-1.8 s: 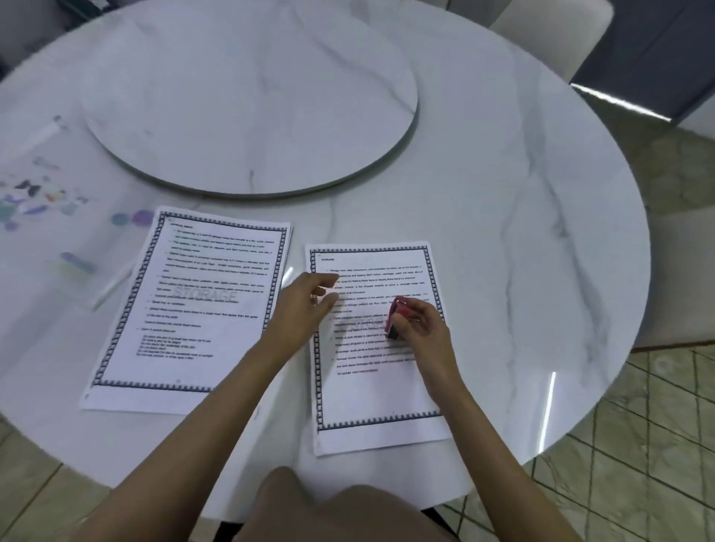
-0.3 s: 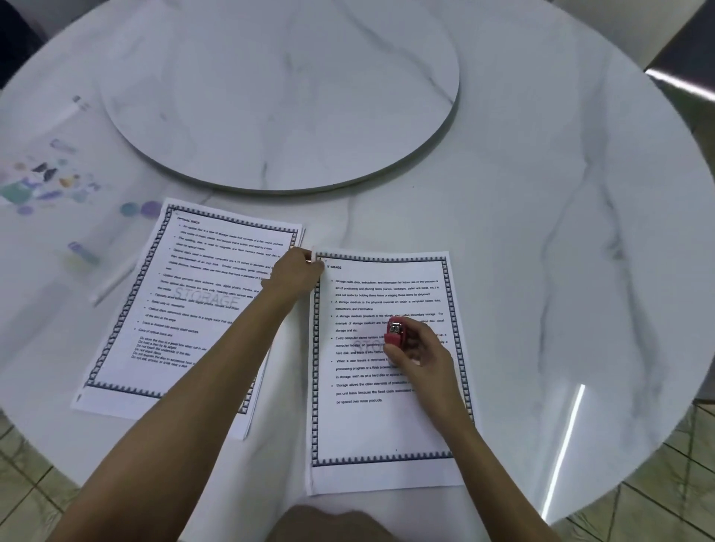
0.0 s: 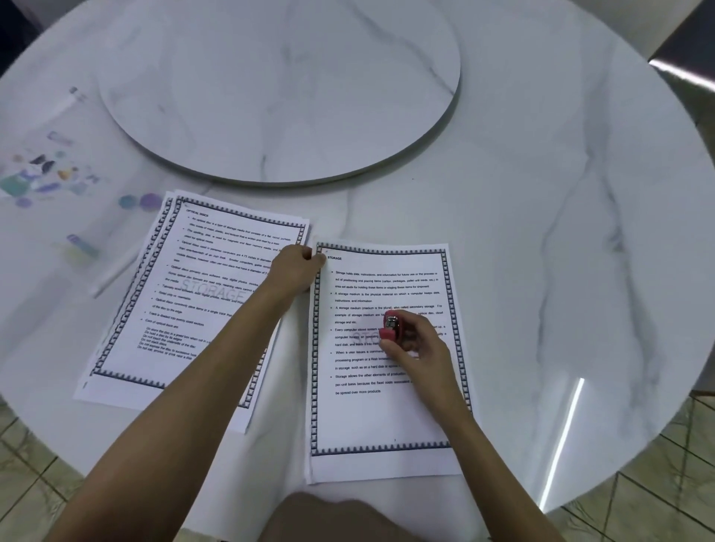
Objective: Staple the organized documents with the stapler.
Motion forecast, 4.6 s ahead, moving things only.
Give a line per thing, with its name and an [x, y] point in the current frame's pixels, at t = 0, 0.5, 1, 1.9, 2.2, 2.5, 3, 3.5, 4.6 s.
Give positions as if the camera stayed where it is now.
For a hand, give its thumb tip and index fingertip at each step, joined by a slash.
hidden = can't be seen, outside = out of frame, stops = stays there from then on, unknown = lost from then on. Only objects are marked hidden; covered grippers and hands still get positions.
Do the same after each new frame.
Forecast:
small red stapler: [391, 327] [377, 248] [347, 240] [347, 245] [345, 244] [343, 246] [343, 247] [337, 249] [410, 281]
printed paper stack headed Storage: [387, 358] [389, 348] [382, 341] [374, 337] [374, 335] [375, 338] [375, 340] [373, 344] [389, 360]
left hand: [321, 252]/[321, 264] [326, 249]/[328, 251] [328, 249]/[332, 238] [330, 247]/[327, 238] [329, 247]/[324, 239] [322, 263]/[323, 262] [324, 263]/[324, 262] [323, 263]/[324, 262] [324, 309]/[311, 270]
right hand: [379, 343]/[387, 313] [366, 265]/[358, 235] [345, 252]/[328, 229] [340, 266]/[325, 240] [333, 263]/[325, 240] [333, 263]/[321, 242] [334, 265]/[319, 247] [332, 260]/[323, 248] [388, 293]/[393, 266]

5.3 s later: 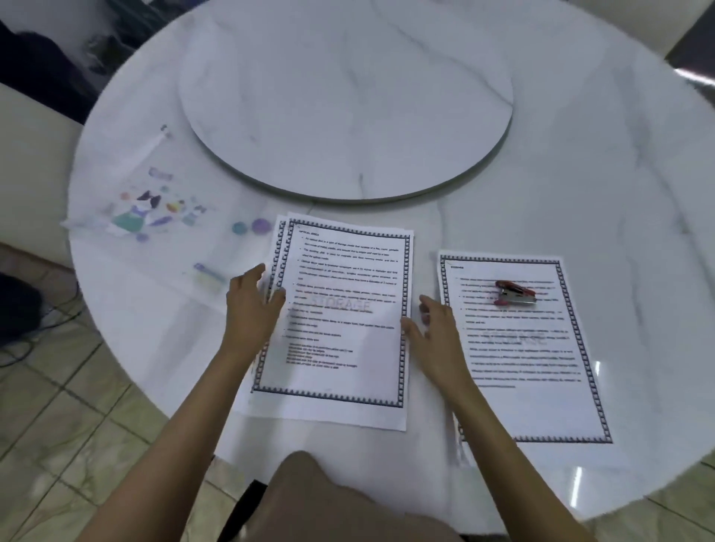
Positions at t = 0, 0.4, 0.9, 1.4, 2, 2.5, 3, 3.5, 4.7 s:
small red stapler: [515, 294] [515, 294] [515, 294] [515, 294] [515, 294] [515, 294] [515, 294] [515, 294] [357, 247]
printed paper stack headed Optical Discs: [337, 313] [330, 314] [331, 318] [336, 319] [350, 199] [353, 248] [337, 338] [333, 343] [337, 352]
left hand: [282, 288]/[263, 263] [272, 272]/[254, 274] [279, 261]/[283, 265] [280, 258]/[282, 268] [270, 177]/[263, 172] [281, 230]/[285, 213] [287, 227]/[284, 244] [296, 240]/[294, 240] [297, 250]/[298, 248]
right hand: [403, 317]/[419, 294] [394, 306]/[410, 293] [398, 303]/[401, 293] [405, 296]/[405, 293] [439, 224]/[433, 239] [423, 262]/[419, 270] [398, 329]/[392, 326] [444, 319]/[442, 306] [345, 265]/[345, 240]

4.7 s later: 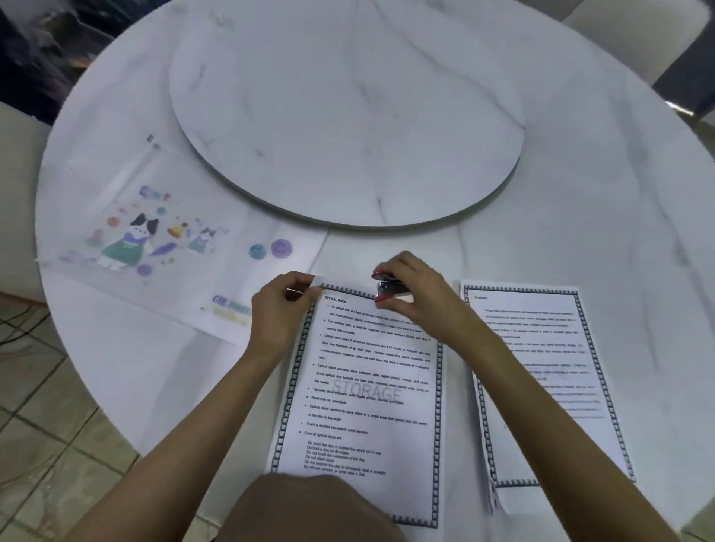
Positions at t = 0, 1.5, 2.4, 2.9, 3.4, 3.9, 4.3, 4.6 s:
small red stapler: [390, 287] [338, 293] [337, 292] [338, 289] [340, 285] [393, 279] [426, 314] [428, 322]
printed paper stack headed Optical Discs: [366, 400] [361, 404] [358, 406] [359, 405] [360, 402] [355, 408] [313, 375] [307, 373]
left hand: [319, 286]/[319, 283] [314, 318]/[311, 315] [311, 314]/[310, 312] [315, 315]/[315, 312] [311, 320]/[306, 338] [304, 343]/[299, 361] [242, 333]/[247, 319] [228, 335]/[231, 314]
right hand: [375, 305]/[373, 276] [331, 307]/[324, 289] [326, 312]/[319, 293] [330, 305]/[323, 292] [328, 305]/[319, 278] [376, 291]/[379, 267] [414, 317]/[425, 294] [454, 324]/[464, 300]

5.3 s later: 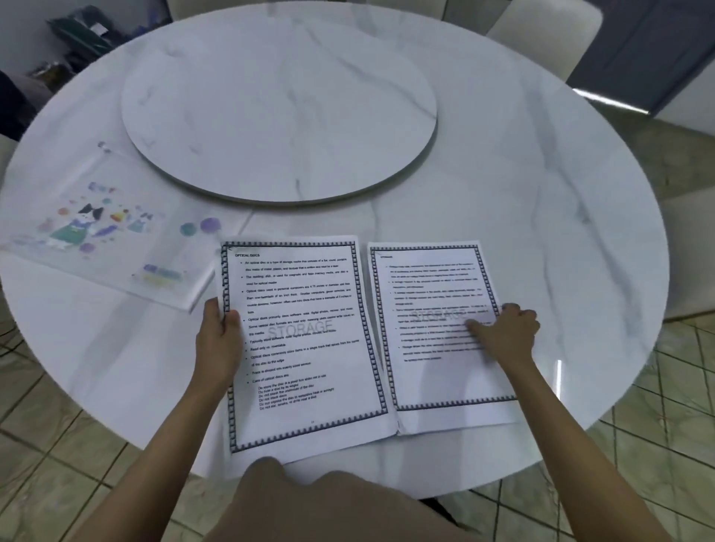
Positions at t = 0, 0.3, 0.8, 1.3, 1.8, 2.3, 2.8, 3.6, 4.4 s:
printed paper stack headed Storage: [442, 327] [443, 323] [445, 321] [483, 324] [579, 248] [453, 295] [417, 344] [468, 233] [414, 328]
printed paper stack headed Optical Discs: [301, 339] [307, 344] [312, 349] [336, 354] [397, 339] [376, 381] [361, 392] hidden hidden
left hand: [231, 309]/[238, 304] [239, 318]/[244, 317] [245, 324]/[249, 320] [268, 329]/[278, 325] [334, 307]/[340, 303] [349, 310]/[360, 307] [368, 300]/[370, 296] [402, 247]/[398, 226] [376, 334]/[368, 330]
right hand: [464, 323]/[506, 310] [463, 320]/[507, 306] [481, 316]/[504, 299] [534, 289]/[523, 286] [633, 214]/[635, 209] [511, 257]/[508, 257] [470, 316]/[461, 307] [542, 249]/[547, 245] [481, 326]/[476, 307]

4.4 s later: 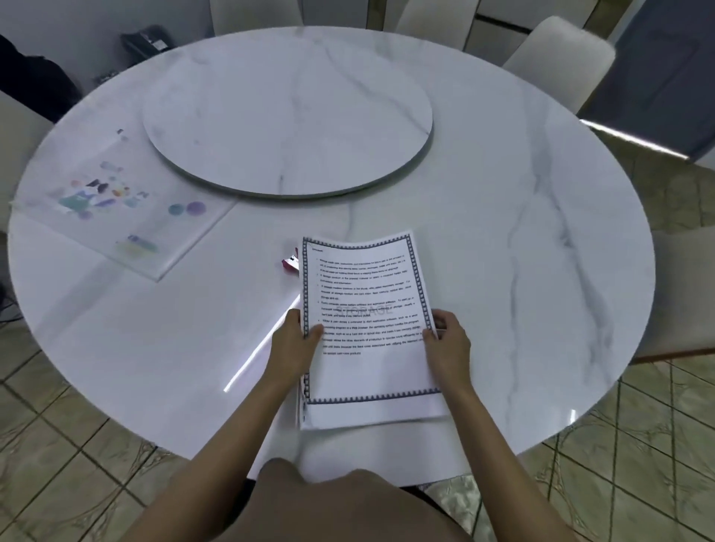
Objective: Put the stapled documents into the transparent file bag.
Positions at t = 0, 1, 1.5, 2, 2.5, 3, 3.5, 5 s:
transparent file bag with cat print: [125, 202] [125, 202] [125, 202] [125, 199] [127, 217] [170, 265] [167, 275] [173, 279]
left hand: [319, 320]/[314, 317] [138, 270]/[145, 254] [76, 229]/[81, 213] [75, 233]/[87, 224] [70, 234]/[82, 229] [78, 242]/[80, 227] [82, 223]/[81, 216] [129, 187]/[132, 188]
right hand: [429, 329]/[429, 311] [257, 262]/[263, 248] [185, 238]/[202, 227] [186, 229]/[187, 230] [193, 249]/[198, 244] [241, 295]/[236, 288] [243, 293]/[235, 286] [274, 228]/[281, 220]

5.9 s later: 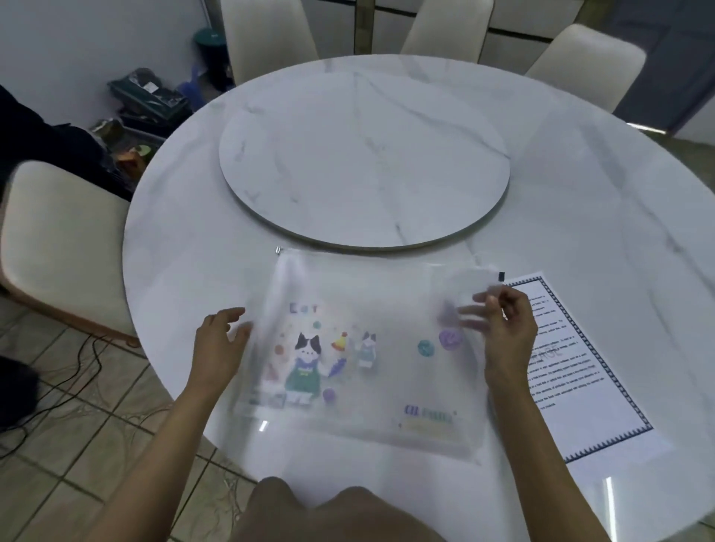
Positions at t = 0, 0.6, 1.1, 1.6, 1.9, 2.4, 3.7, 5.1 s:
printed paper stack headed Storage: [555, 364] [555, 364] [555, 364] [529, 368] [524, 372] [534, 369] [522, 331] [478, 305]
transparent file bag with cat print: [372, 351] [380, 326] [332, 317] [325, 322] [325, 322] [325, 322] [322, 320] [344, 338]
left hand: [246, 322]/[240, 308] [284, 332]/[288, 327] [303, 348]/[289, 319] [425, 353]/[424, 338] [502, 378]/[489, 371] [507, 364]/[507, 361] [421, 319]/[380, 307] [422, 345]/[404, 328]
right hand: [492, 296]/[490, 289] [496, 354]/[489, 354] [464, 391]/[459, 386] [576, 354]/[585, 342] [575, 366]/[596, 348] [588, 363]/[594, 347] [587, 327]/[568, 324] [535, 322]/[521, 313]

